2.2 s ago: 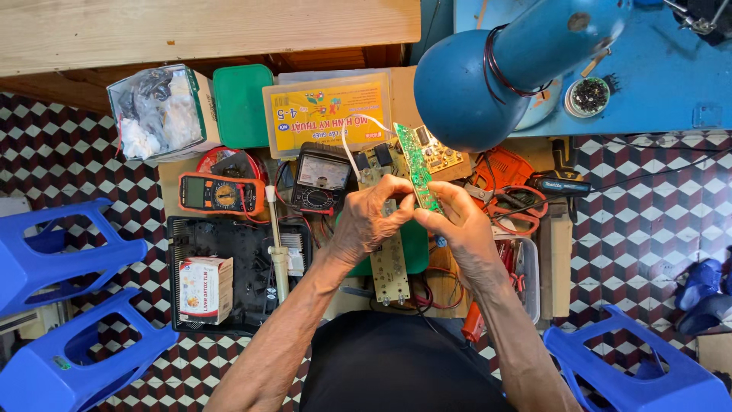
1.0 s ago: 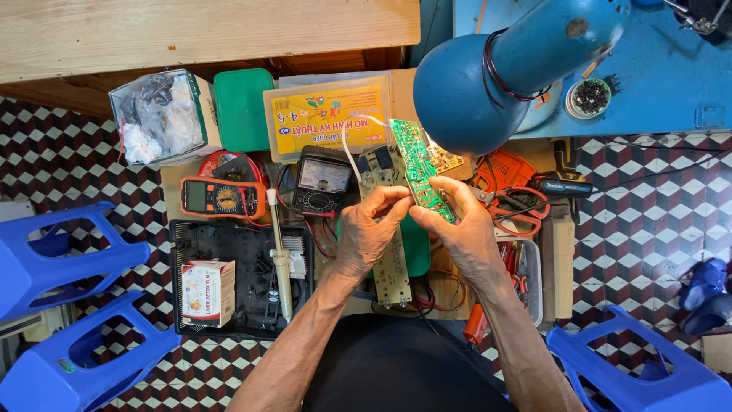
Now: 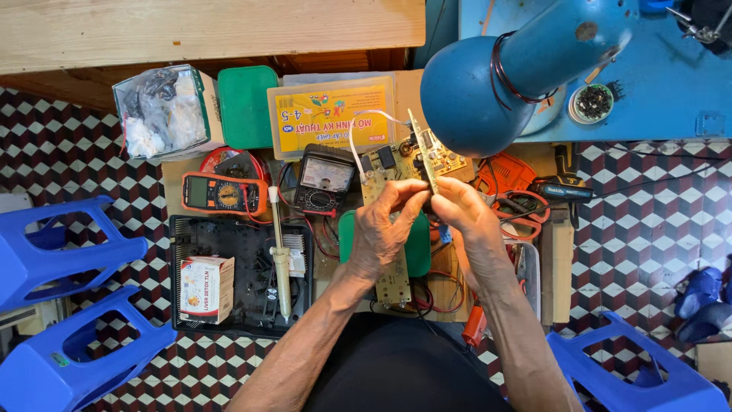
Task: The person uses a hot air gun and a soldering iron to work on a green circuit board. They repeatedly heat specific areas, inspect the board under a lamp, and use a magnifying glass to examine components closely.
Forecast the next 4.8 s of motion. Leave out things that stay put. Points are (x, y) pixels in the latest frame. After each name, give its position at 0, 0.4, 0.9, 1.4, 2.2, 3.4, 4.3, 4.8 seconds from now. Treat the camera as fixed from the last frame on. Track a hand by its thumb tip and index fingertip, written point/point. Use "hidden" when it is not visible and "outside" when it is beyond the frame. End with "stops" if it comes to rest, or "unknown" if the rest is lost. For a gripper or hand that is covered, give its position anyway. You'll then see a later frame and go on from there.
green circuit board: (424, 160) (427, 164) (423, 165) (424, 169) (433, 164) (435, 167) stops
left hand: (423, 199)/(420, 186) (429, 199)/(425, 184) (429, 201)/(426, 188) (423, 214)/(411, 198) (411, 200)/(406, 191) (398, 180)/(423, 169) (414, 181)/(431, 178) (410, 183)/(429, 177)
right hand: (438, 202)/(436, 179) (456, 194)/(436, 179) (445, 204)/(434, 182) (422, 217)/(433, 185) (414, 206)/(447, 172) (415, 209)/(454, 165) (426, 197)/(450, 163) (422, 198)/(452, 164)

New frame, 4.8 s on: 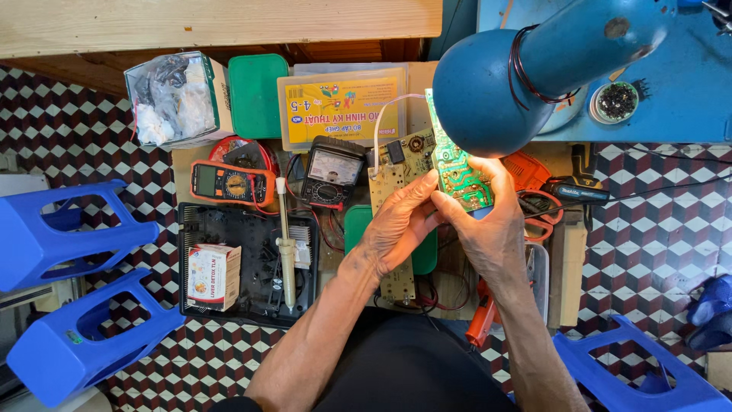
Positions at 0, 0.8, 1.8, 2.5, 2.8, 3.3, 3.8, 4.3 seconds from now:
green circuit board: (457, 166) (455, 163) (451, 161) (453, 162) (453, 162) (451, 162) (452, 162) (466, 184)
left hand: (425, 178)/(445, 174) (417, 178)/(428, 177) (416, 176)/(431, 170) (419, 175)/(436, 168) (418, 175)/(439, 163) (421, 173)/(433, 166) (418, 176)/(432, 169) (336, 182)/(352, 171)
right hand: (437, 196)/(470, 161) (424, 201)/(469, 160) (422, 200)/(468, 161) (425, 199)/(472, 158) (425, 198)/(473, 159) (424, 202)/(469, 161) (423, 202)/(469, 160) (440, 223)/(481, 185)

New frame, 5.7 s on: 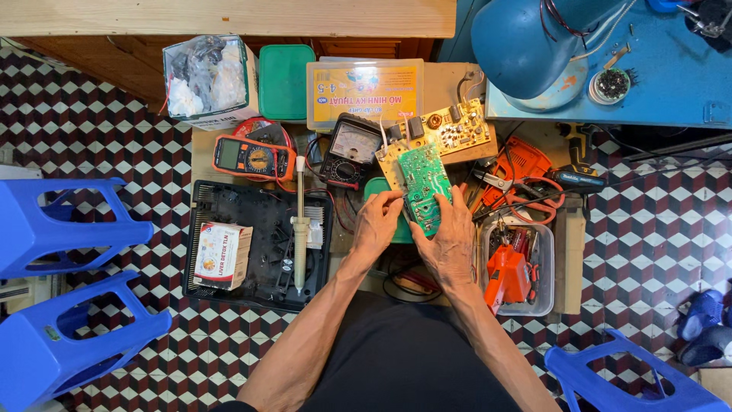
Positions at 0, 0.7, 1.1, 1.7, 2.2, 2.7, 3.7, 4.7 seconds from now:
beige desoldering pump: (300, 223) (300, 223) (300, 223) (306, 222) (296, 221) (276, 229) (458, 240) (424, 234)
orange soldering gun with black cord: (506, 275) (506, 275) (506, 275) (515, 274) (721, 226) (521, 262) stops
long tan display circuit board: (397, 175) (423, 233) stops
left hand: (400, 201)/(399, 193) (407, 200)/(404, 188) (396, 196)/(388, 182) (291, 225)/(297, 225) (307, 227)/(284, 223) (293, 239)/(272, 239) (375, 148)/(396, 135) (364, 154)/(382, 155)
right hand: (413, 227)/(440, 193) (405, 224)/(440, 190) (531, 271)/(526, 272) (523, 264)/(503, 272) (639, 224)/(639, 212) (515, 263)/(499, 273) (499, 307)/(493, 287) (423, 245)/(438, 238)

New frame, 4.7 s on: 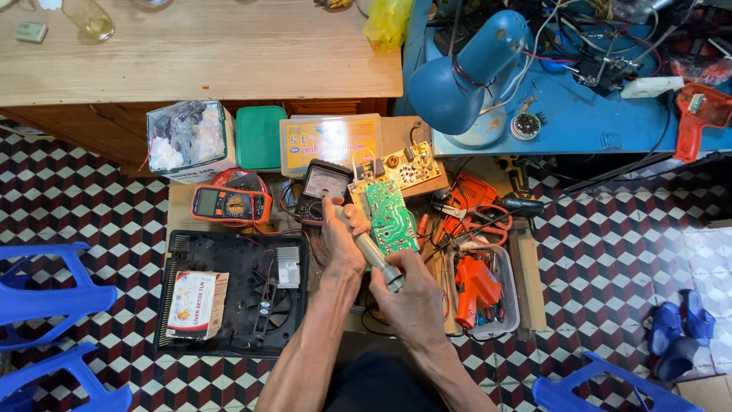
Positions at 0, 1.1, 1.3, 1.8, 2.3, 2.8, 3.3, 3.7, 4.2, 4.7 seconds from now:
beige desoldering pump: (383, 267) (481, 246) (475, 245) (470, 243) (416, 231) (329, 160) (303, 173) (298, 171) (305, 164) (305, 164)
orange soldering gun with black cord: (476, 284) (476, 284) (476, 284) (476, 284) (476, 284) (471, 291) (582, 196) (563, 188) (557, 192) (555, 195)
left hand: (324, 199)/(341, 200) (467, 216)/(474, 198) (458, 213)/(461, 195) (418, 194)/(409, 175) (400, 250)/(396, 230) (321, 168)/(333, 168) (315, 169)/(315, 167) (306, 166)/(312, 167) (313, 161)/(321, 160) (312, 158)/(320, 158)
right hand: (378, 272)/(391, 265) (477, 274)/(483, 260) (473, 271)/(481, 261) (471, 269)/(480, 259) (519, 276)/(518, 265) (466, 285)/(449, 293) (545, 201)/(547, 198) (530, 186)/(531, 185) (524, 187)/(524, 189) (521, 191)/(519, 193)

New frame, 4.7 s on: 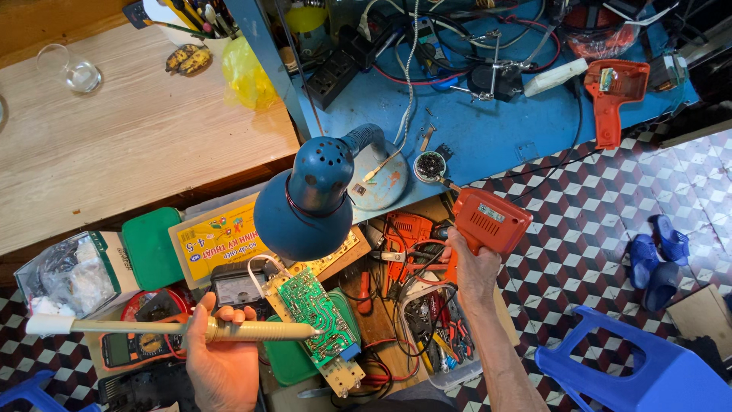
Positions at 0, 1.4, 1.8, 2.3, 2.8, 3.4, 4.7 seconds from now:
beige desoldering pump: (186, 328) (180, 333) (183, 332) (186, 332) (181, 333) (175, 361) (176, 383)
orange soldering gun with black cord: (491, 221) (487, 219) (488, 217) (489, 214) (492, 211) (482, 262) (382, 370)
left hand: (196, 311)/(212, 297) (193, 315)/(207, 303) (193, 314)/(208, 302) (199, 314)/(213, 302) (187, 315)/(204, 306) (185, 355)/(185, 328) (189, 365)/(188, 349)
right hand: (452, 233)/(452, 232) (447, 232)/(448, 228) (449, 231)/(450, 227) (451, 229)/(452, 225) (453, 226)/(454, 226) (458, 273)/(462, 258) (374, 382)/(377, 356)

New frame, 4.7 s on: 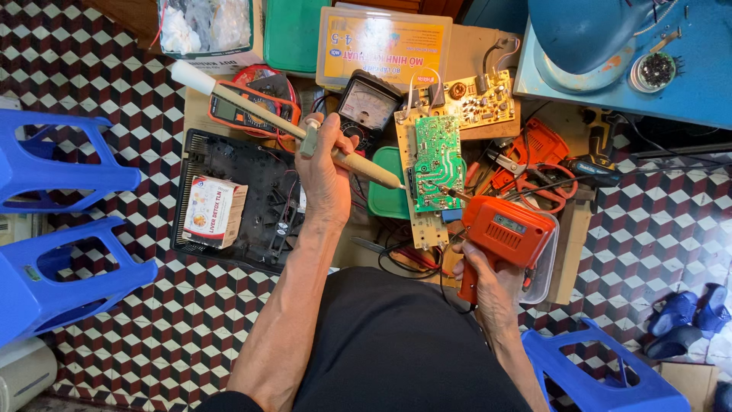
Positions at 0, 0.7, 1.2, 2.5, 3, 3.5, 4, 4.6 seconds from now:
beige desoldering pump: (304, 135) (320, 134) (324, 134) (331, 136) stops
left hand: (333, 122)/(324, 114) (358, 122)/(345, 120) (363, 122)/(352, 122) (366, 124)/(352, 120) (368, 125)/(357, 121) (368, 123)/(354, 120) stops
right hand: (468, 245)/(473, 230) (462, 243)/(466, 232) stops

